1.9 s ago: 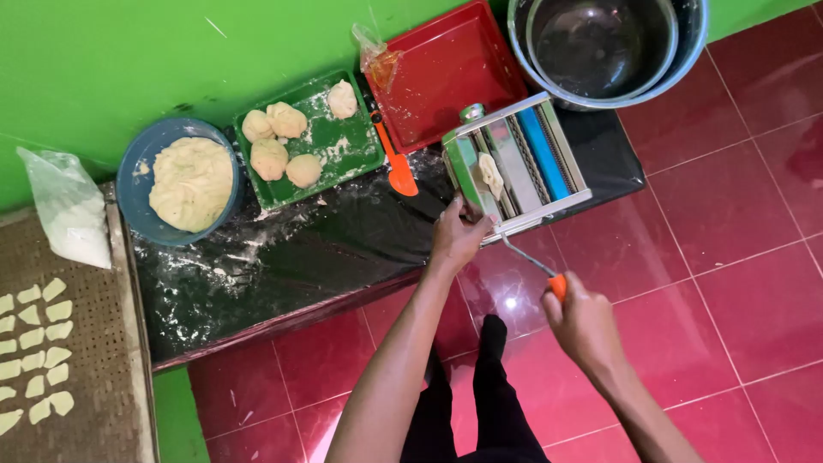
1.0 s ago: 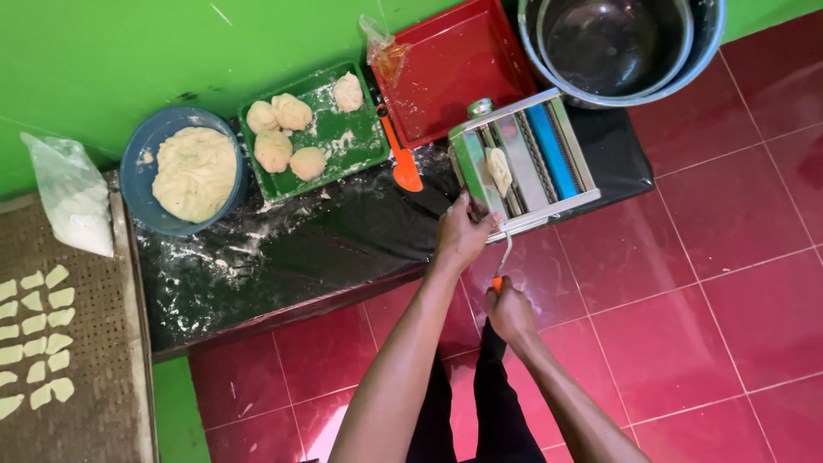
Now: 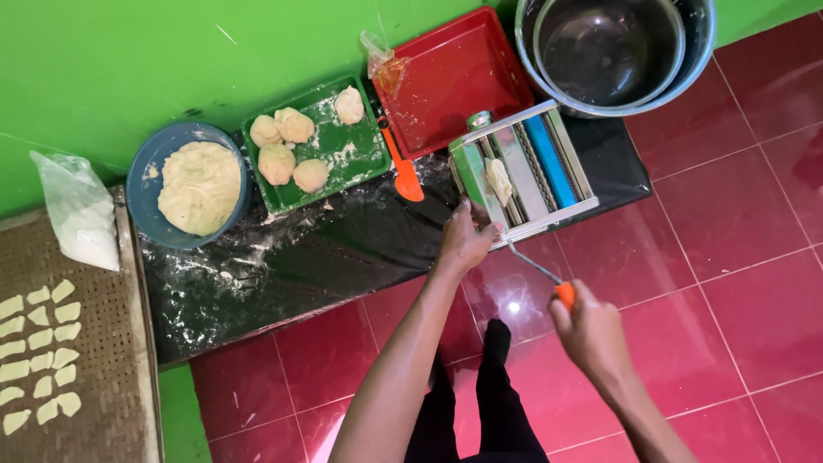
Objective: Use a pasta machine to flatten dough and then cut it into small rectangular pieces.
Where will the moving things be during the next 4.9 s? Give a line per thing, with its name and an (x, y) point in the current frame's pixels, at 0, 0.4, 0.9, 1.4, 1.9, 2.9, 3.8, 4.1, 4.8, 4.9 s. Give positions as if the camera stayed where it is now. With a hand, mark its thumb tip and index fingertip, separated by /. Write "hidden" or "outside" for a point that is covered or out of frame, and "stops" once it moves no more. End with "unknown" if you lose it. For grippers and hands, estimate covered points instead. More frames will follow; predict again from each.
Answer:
metal crank with orange grip: (564, 295) (569, 274) (489, 299) (495, 320) (579, 289) (497, 303) (536, 318) (582, 286) (521, 295) (506, 299)
left hand: (500, 224)/(481, 209) (499, 225)/(484, 217) (500, 226)/(485, 218) (497, 228)/(480, 212) (498, 228)/(475, 206) (504, 232)/(489, 219) (498, 229)/(478, 187) (497, 225)/(481, 188) (484, 216)/(486, 191) (483, 218)/(487, 191)
right hand: (555, 301)/(564, 294) (559, 277)/(572, 274) (483, 304)/(492, 293) (490, 326)/(493, 319) (570, 294)/(583, 283) (490, 307)/(498, 298) (526, 325)/(531, 322) (572, 290)/(585, 277) (515, 296)/(522, 292) (501, 303)/(509, 297)

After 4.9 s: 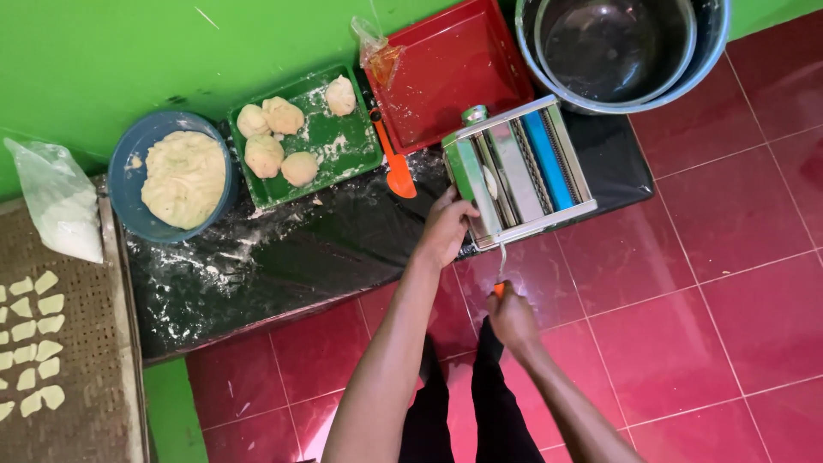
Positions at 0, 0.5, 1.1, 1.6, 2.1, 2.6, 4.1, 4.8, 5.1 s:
metal crank with orange grip: (499, 291) (460, 319) (541, 319) (585, 292) (545, 287) (523, 292) (537, 316) stops
piece of pale dough: (490, 184) (490, 184) (490, 184) (473, 187) (462, 189) (454, 191) (363, 243) (370, 254) (370, 254)
orange plastic spatula: (397, 171) (397, 171) (397, 171) (397, 171) (397, 171) (397, 171) (397, 171) (397, 171) (395, 188)
left hand: (474, 210)/(478, 181) (478, 209)/(473, 189) (426, 178)/(479, 172) (430, 176)/(483, 173) (430, 172)/(478, 165) (457, 188)/(462, 180) (282, 266)/(290, 259) (272, 281)/(274, 273) (278, 291)/(270, 278)
right hand: (494, 295)/(502, 288) (452, 323)/(456, 325) (527, 324)/(530, 326) (571, 288)/(582, 300) (529, 285)/(534, 293) (505, 290)/(514, 297) (467, 296)/(471, 284) (437, 253)/(440, 237) (413, 205)/(433, 193)

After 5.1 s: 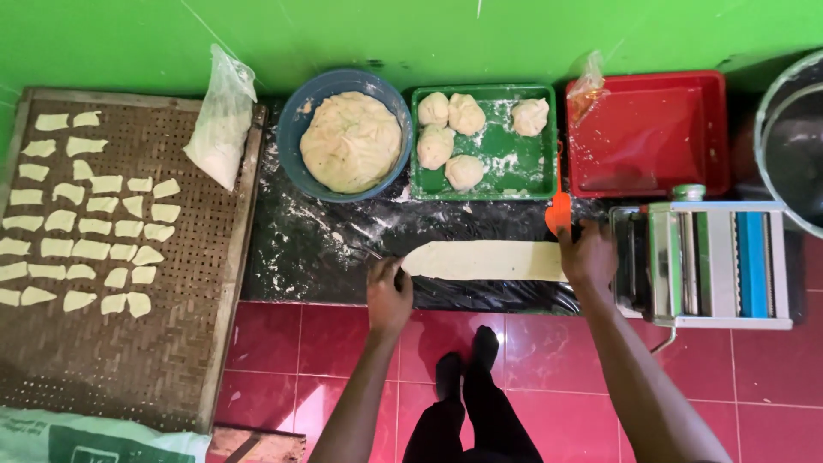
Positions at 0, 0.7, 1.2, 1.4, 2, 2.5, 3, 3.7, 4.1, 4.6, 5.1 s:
orange plastic spatula: (558, 210) (592, 232) (491, 285) (465, 281) (457, 261) (420, 257) (414, 252) (408, 251) (409, 261) (415, 285) (435, 267)
left hand: (404, 273)/(401, 258) (414, 280)/(400, 254) (464, 300)/(470, 287) (461, 299)/(464, 299) (431, 305)/(431, 301) (403, 289)/(399, 257) (399, 286)/(399, 255) (408, 277)/(410, 256) (410, 274)/(410, 254) stops
right hand: (560, 230)/(582, 224) (584, 244)/(596, 245) (503, 280)/(501, 285) (472, 280)/(470, 285) (475, 275)/(472, 294) (435, 281)/(442, 267) (429, 279)/(436, 255) (426, 282)/(432, 257) (422, 288)/(432, 266) (433, 315)/(436, 291) (448, 293)/(455, 269)

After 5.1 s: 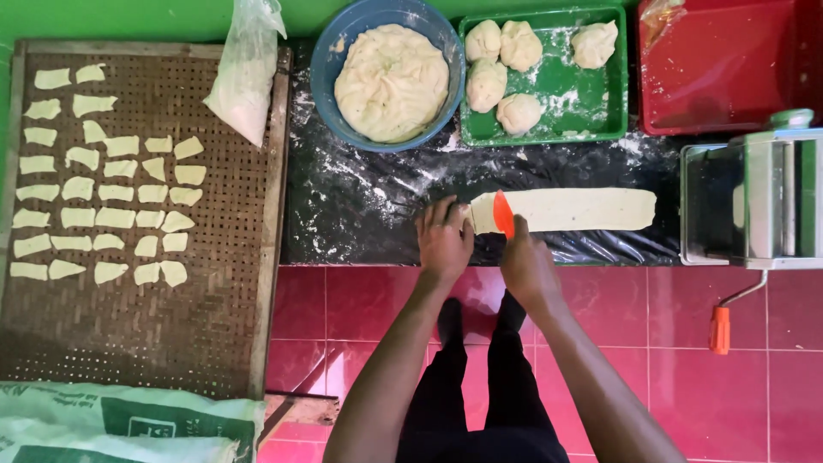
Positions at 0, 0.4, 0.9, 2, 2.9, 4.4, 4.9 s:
orange plastic spatula: (503, 216) (495, 199) (494, 194) (502, 237) (520, 196) (517, 232) (538, 237)
left hand: (467, 222)/(464, 206) (483, 226)/(478, 195) (482, 226)/(480, 194) (482, 225)/(479, 193) (506, 228)/(500, 191) stops
right hand: (512, 245)/(517, 219) (502, 227)/(508, 205) (504, 226)/(515, 193) (518, 265)/(517, 250) (529, 227)/(534, 200) (532, 264)/(532, 235) (549, 262)/(552, 236)

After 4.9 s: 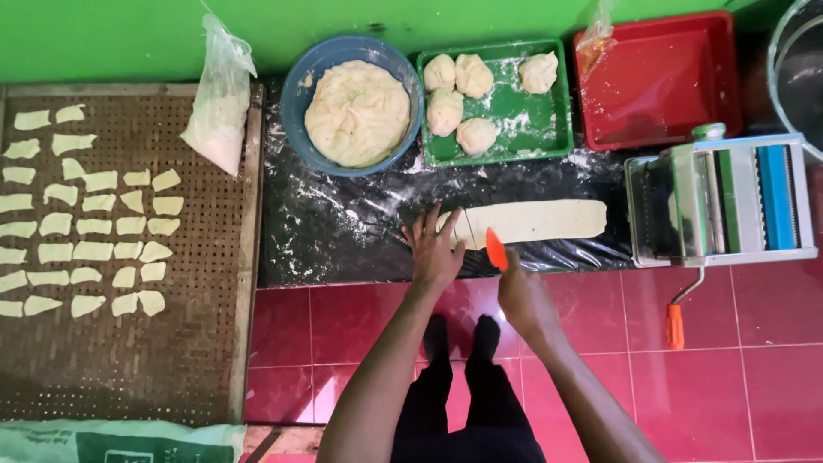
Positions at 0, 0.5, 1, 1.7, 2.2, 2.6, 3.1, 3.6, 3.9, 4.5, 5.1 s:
orange plastic spatula: (496, 251) (489, 210) (489, 205) (487, 215) (495, 235) (504, 252) (514, 207) (509, 200) (513, 206) (518, 230) (537, 242)
left hand: (464, 243)/(458, 209) (485, 245)/(472, 207) (487, 245)/(473, 206) (484, 246)/(469, 204) (486, 244)/(470, 203) (487, 244)/(472, 202) (503, 240)/(491, 199) (506, 239)/(495, 199) (504, 239)/(496, 203) (506, 238)/(497, 200) (513, 238)/(501, 193)
right hand: (507, 274)/(509, 249) (494, 240)/(502, 212) (496, 239)/(503, 207) (494, 244)/(504, 221) (509, 263)/(510, 240) (524, 280)/(517, 252) (526, 236)/(530, 204) (515, 236)/(524, 201) (524, 237)/(530, 208) (534, 267)/(533, 235) (550, 265)/(547, 243)

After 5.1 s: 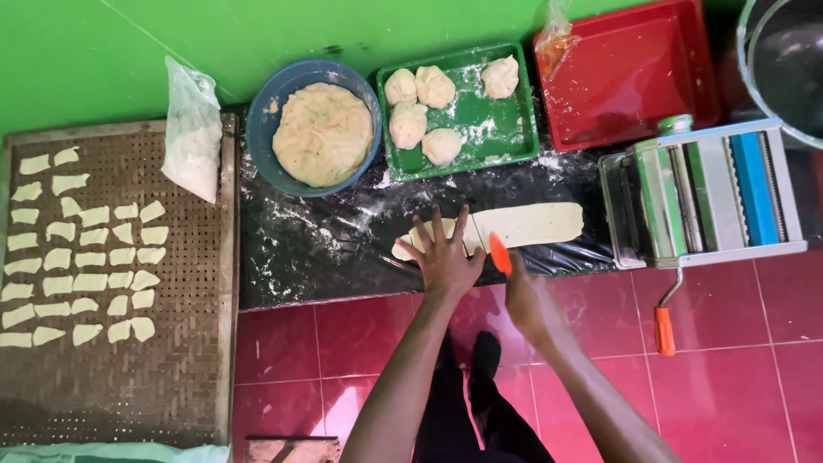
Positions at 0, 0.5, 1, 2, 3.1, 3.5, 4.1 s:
orange plastic spatula: (500, 255) (501, 210) (497, 210) (516, 258) (517, 205) (520, 217) (535, 248)
left hand: (480, 250)/(465, 206) (496, 248)/(481, 210) (495, 251)/(481, 211) (490, 253)/(479, 208) (509, 251)/(497, 209) stops
right hand: (513, 277)/(511, 255) (515, 243)/(514, 211) (504, 248)/(513, 209) (538, 284)/(530, 260) (525, 244)/(533, 206) (531, 248)/(535, 224) (554, 280)/(551, 250)

